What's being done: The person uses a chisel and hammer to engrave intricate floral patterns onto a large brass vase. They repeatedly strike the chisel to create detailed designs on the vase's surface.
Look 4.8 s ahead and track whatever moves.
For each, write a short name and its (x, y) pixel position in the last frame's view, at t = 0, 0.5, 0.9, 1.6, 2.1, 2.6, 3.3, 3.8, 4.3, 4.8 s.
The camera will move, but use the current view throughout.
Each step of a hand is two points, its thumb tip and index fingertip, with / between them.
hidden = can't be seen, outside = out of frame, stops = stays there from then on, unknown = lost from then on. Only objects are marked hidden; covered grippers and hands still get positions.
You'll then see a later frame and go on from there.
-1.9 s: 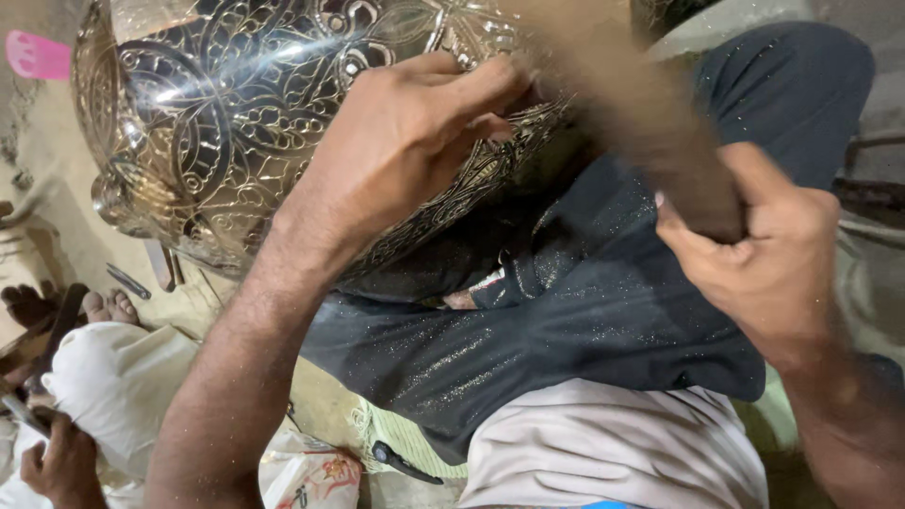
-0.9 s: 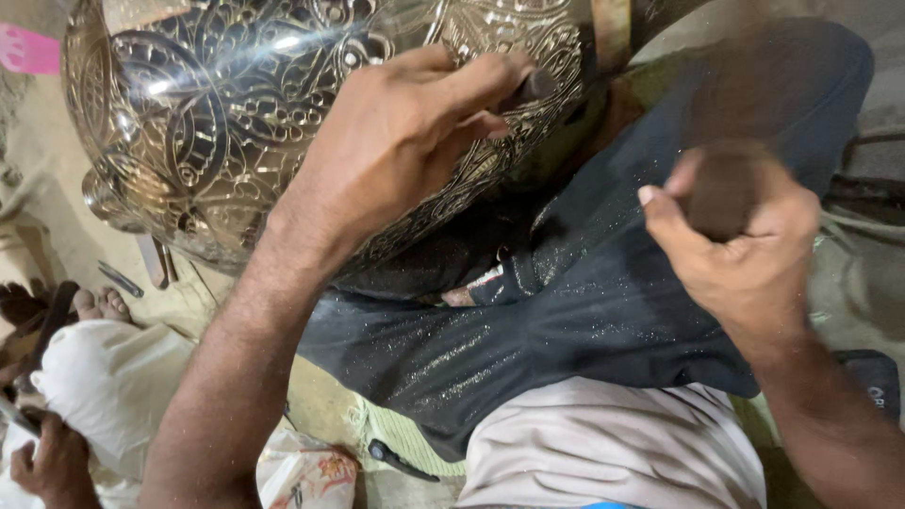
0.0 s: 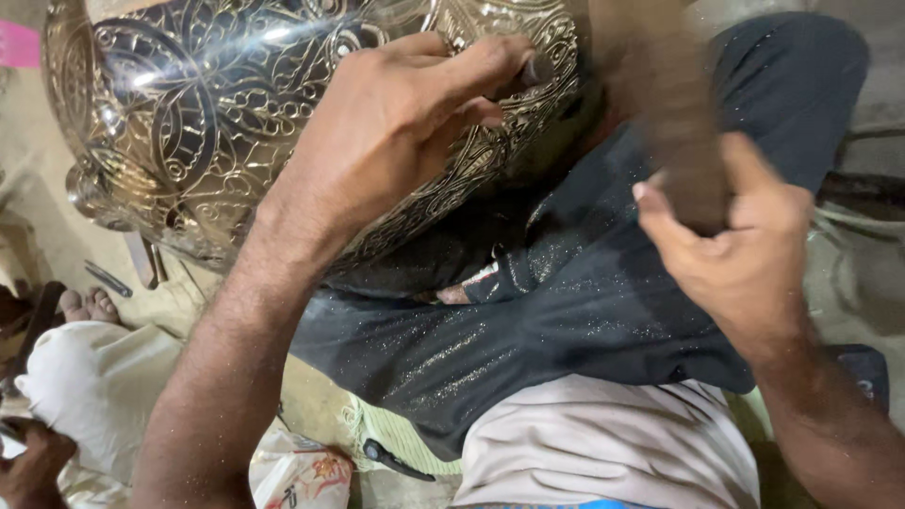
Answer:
small steel chisel: (527, 73) (527, 75) (522, 82) (514, 73) (525, 56) (495, 85) (505, 56) (503, 63) (499, 59) (491, 63)
wooden mallet stick: (672, 106) (679, 110) (623, 108) (608, 102) (719, 125) (591, 103) (765, 123) (754, 131) (763, 107) (657, 107)
left hand: (503, 102)/(515, 59) (503, 108)/(514, 56) (502, 104)/(517, 53) (500, 109)/(497, 61) (498, 100)/(500, 57) (483, 108)/(491, 54) (476, 108)/(482, 53) (479, 116)/(474, 68) (464, 97)/(477, 62) (464, 107)/(466, 67)
right hand: (649, 191)/(676, 182) (655, 191)/(678, 183) (634, 207)/(659, 196) (637, 210)/(653, 193) (641, 181)/(664, 190) (616, 189)/(640, 179) (642, 154)/(678, 150) (630, 174)/(655, 181) (640, 169)/(667, 182) (628, 177)/(650, 170)

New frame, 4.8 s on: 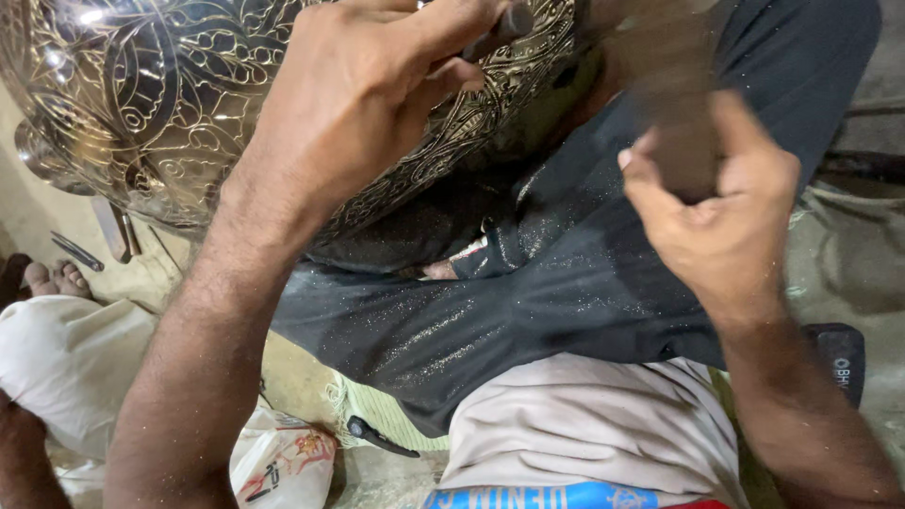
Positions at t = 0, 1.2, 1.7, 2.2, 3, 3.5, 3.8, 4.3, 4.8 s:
small steel chisel: (503, 27) (498, 32) (498, 52) outside outside outside (487, 15) outside outside
wooden mallet stick: (672, 88) (705, 93) (736, 99) outside (862, 91) (797, 8) outside outside (777, 35)
left hand: (470, 76)/(477, 30) (467, 80)/(470, 37) (472, 84)/(478, 29) outside outside (458, 43)/outside (464, 64)/outside (460, 49)/outside (460, 46)/outside
right hand: (636, 162)/(659, 154) (631, 150)/(657, 151) (638, 160)/(664, 164) (810, 313)/(769, 320) (771, 291)/(724, 225) (688, 226)/(706, 147) (672, 197)/(697, 148) (656, 151)/(680, 142) (664, 127)/(693, 101)

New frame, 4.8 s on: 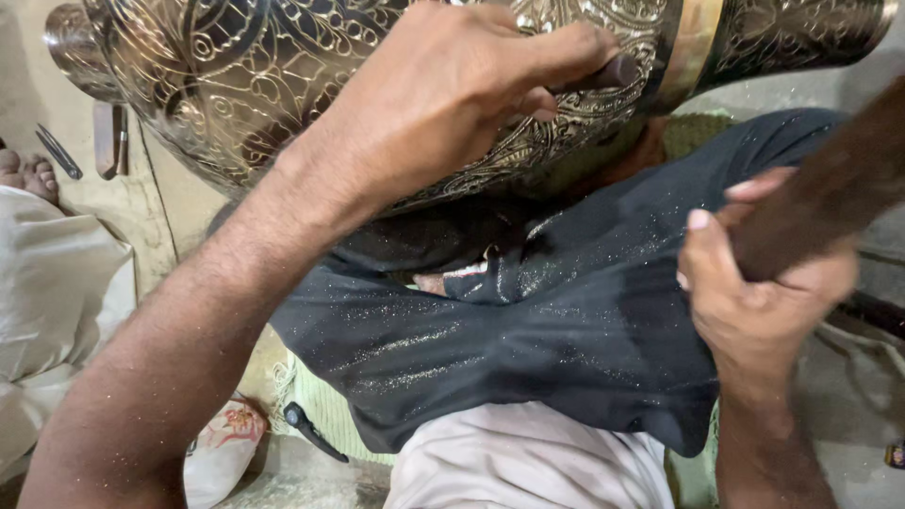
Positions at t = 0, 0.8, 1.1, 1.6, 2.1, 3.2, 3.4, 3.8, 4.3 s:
small steel chisel: (605, 73) (593, 70) (582, 75) (597, 59) (586, 73) (594, 66) (589, 70) (565, 87) (579, 71)
wooden mallet stick: (827, 184) (692, 129) (758, 159) (781, 135) (670, 128) (785, 164) (788, 157) (640, 134) (669, 135)
left hand: (563, 105)/(599, 54) (552, 105)/(572, 58) (545, 107)/(566, 54) (543, 84)/(586, 43) (545, 93)/(589, 46) (548, 97)/(575, 50) (545, 104)/(569, 58) (535, 105)/(565, 66) (538, 90)/(579, 47)
right hand: (707, 228)/(739, 214) (663, 197)/(688, 195) (675, 212)/(702, 205) (688, 209)/(722, 188) (663, 193)/(690, 183) (675, 198)/(711, 192) (659, 209)/(683, 213) (634, 221)/(656, 217) (645, 206)/(674, 199)

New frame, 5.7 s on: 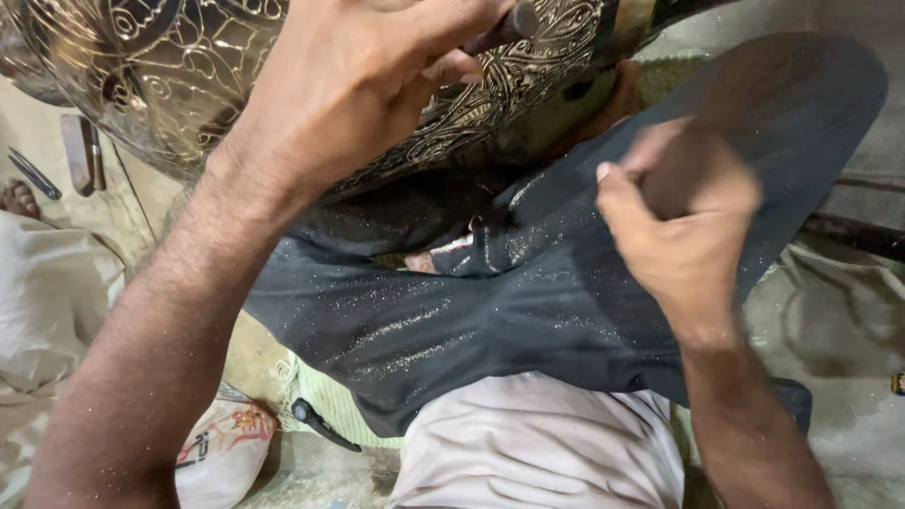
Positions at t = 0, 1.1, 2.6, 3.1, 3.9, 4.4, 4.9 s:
small steel chisel: (509, 27) (503, 39) hidden (499, 32) (520, 51) (485, 62) (488, 59)
wooden mallet stick: (714, 127) (626, 104) (847, 187) (810, 138) (686, 158) (598, 115) (599, 117)
left hand: (467, 64)/(482, 20) (461, 68)/(486, 22) outside (485, 80)/(497, 17) (472, 69)/(510, 25) (471, 83)/(493, 31) (467, 86)/(487, 34)
right hand: (608, 161)/(641, 167) (605, 173)/(625, 152) (739, 156)/(770, 171) (695, 200)/(714, 195) (635, 203)/(653, 211) (629, 202)/(646, 201) (619, 202)/(641, 196)

